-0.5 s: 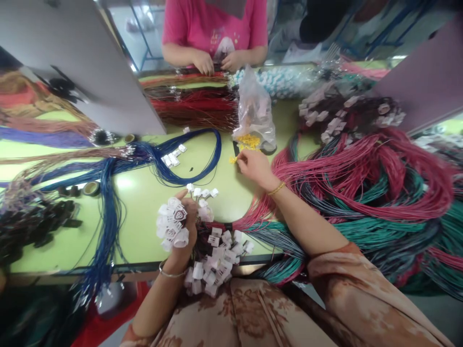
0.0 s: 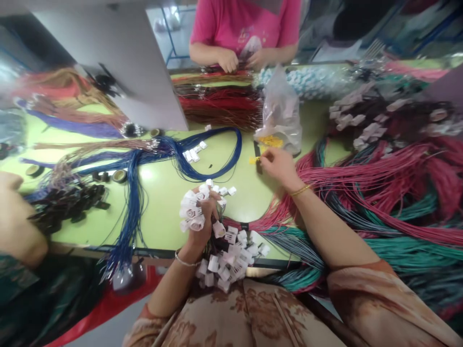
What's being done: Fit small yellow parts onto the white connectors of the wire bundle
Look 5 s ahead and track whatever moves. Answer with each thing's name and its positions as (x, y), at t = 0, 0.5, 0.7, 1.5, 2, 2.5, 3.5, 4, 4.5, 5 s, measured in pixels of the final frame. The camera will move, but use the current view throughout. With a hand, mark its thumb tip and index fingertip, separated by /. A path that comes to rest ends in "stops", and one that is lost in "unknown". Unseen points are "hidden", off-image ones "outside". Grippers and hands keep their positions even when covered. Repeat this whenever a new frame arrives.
small yellow plastic part: (258, 159) (230, 183) (226, 188) (226, 192) (225, 191) (229, 194) hidden hidden hidden hidden
left hand: (207, 198)/(215, 199) (219, 199)/(217, 194) (219, 200)/(216, 196) (221, 202)/(220, 197) (222, 202)/(221, 198) (224, 204)/(216, 202) (222, 201)/(223, 198) (216, 199)/(212, 192) (209, 196)/(210, 192) (216, 201)/(216, 194)
right hand: (260, 159)/(260, 161) (233, 186)/(230, 184) (230, 191)/(226, 193) (232, 195)/(230, 197) (231, 197)/(225, 194) (233, 199)/(234, 191) (231, 200)/(224, 194) (237, 173)/(233, 175) (253, 162)/(252, 163) (259, 159)/(255, 160)

